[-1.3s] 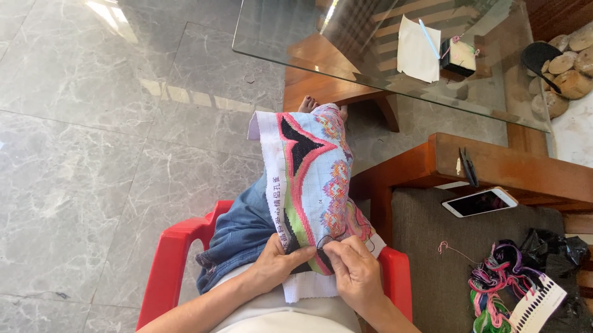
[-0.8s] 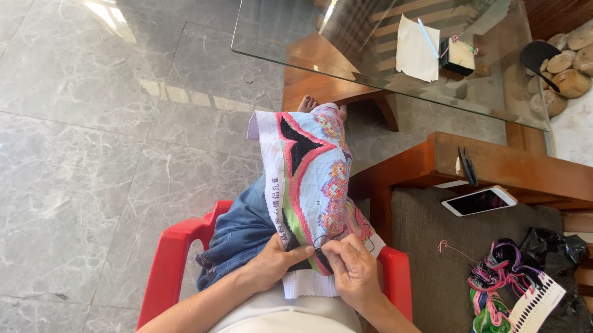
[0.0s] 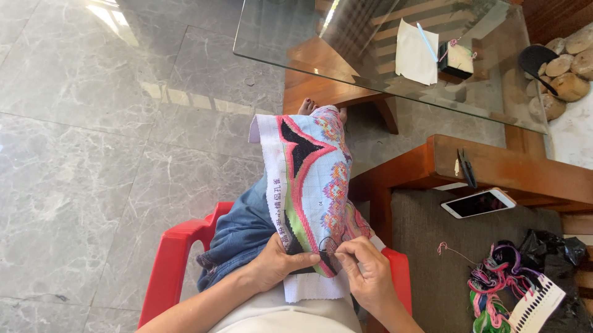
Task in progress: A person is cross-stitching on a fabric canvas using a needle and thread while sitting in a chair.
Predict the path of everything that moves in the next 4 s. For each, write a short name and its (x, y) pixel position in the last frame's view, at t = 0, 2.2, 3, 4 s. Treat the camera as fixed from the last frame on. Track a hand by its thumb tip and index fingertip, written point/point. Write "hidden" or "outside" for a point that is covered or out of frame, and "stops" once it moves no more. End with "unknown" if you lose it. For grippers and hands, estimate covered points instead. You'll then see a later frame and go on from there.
needle with black thread: (334, 253) (455, 286) (321, 254) (321, 252)
left hand: (319, 259)/(325, 245) (322, 256)/(321, 235) (321, 260)/(319, 247) (318, 257)/(318, 257)
right hand: (339, 253)/(338, 258) (450, 263)/(431, 267) (330, 258)/(325, 250) (330, 253)/(325, 249)

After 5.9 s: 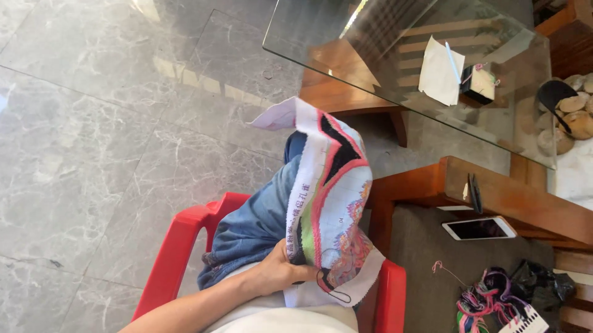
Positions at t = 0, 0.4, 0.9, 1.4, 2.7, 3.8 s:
colorful cross-stitch fabric: (332, 196) (335, 197) (334, 197) (334, 196) (343, 200) (341, 199)
needle with black thread: (382, 227) (323, 256) (390, 170) (384, 224) (345, 261) (340, 261)
left hand: (323, 274)/(328, 253) (325, 269)/(328, 258) (327, 268)/(329, 253) (331, 267)/(333, 250) (348, 272)/(344, 267) (336, 261)/(344, 252)
right hand: (510, 200)/(491, 186) (328, 253)/(324, 253) (392, 167)/(400, 174) (386, 228)/(387, 223) (353, 267)/(347, 261) (345, 263)/(345, 262)

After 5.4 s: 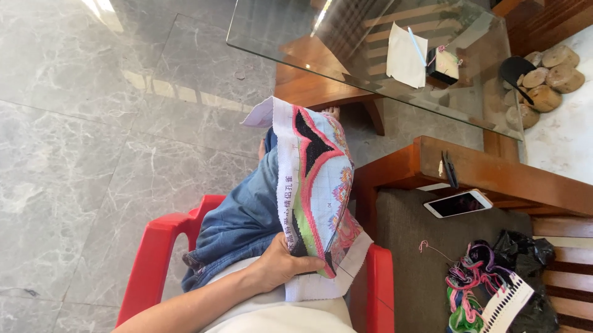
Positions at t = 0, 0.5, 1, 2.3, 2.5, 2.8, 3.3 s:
colorful cross-stitch fabric: (318, 191) (319, 191) (315, 191) (313, 191) (314, 192) (316, 193) (344, 174)
needle with black thread: hidden hidden (423, 273) (320, 253) (318, 253) (317, 253) hidden
left hand: (327, 266)/(328, 253) (324, 257)/(326, 248) (317, 262)/(320, 244) (318, 263)/(320, 249) (321, 263)/(320, 258) (324, 263)/(323, 258) (363, 175)/(359, 167)

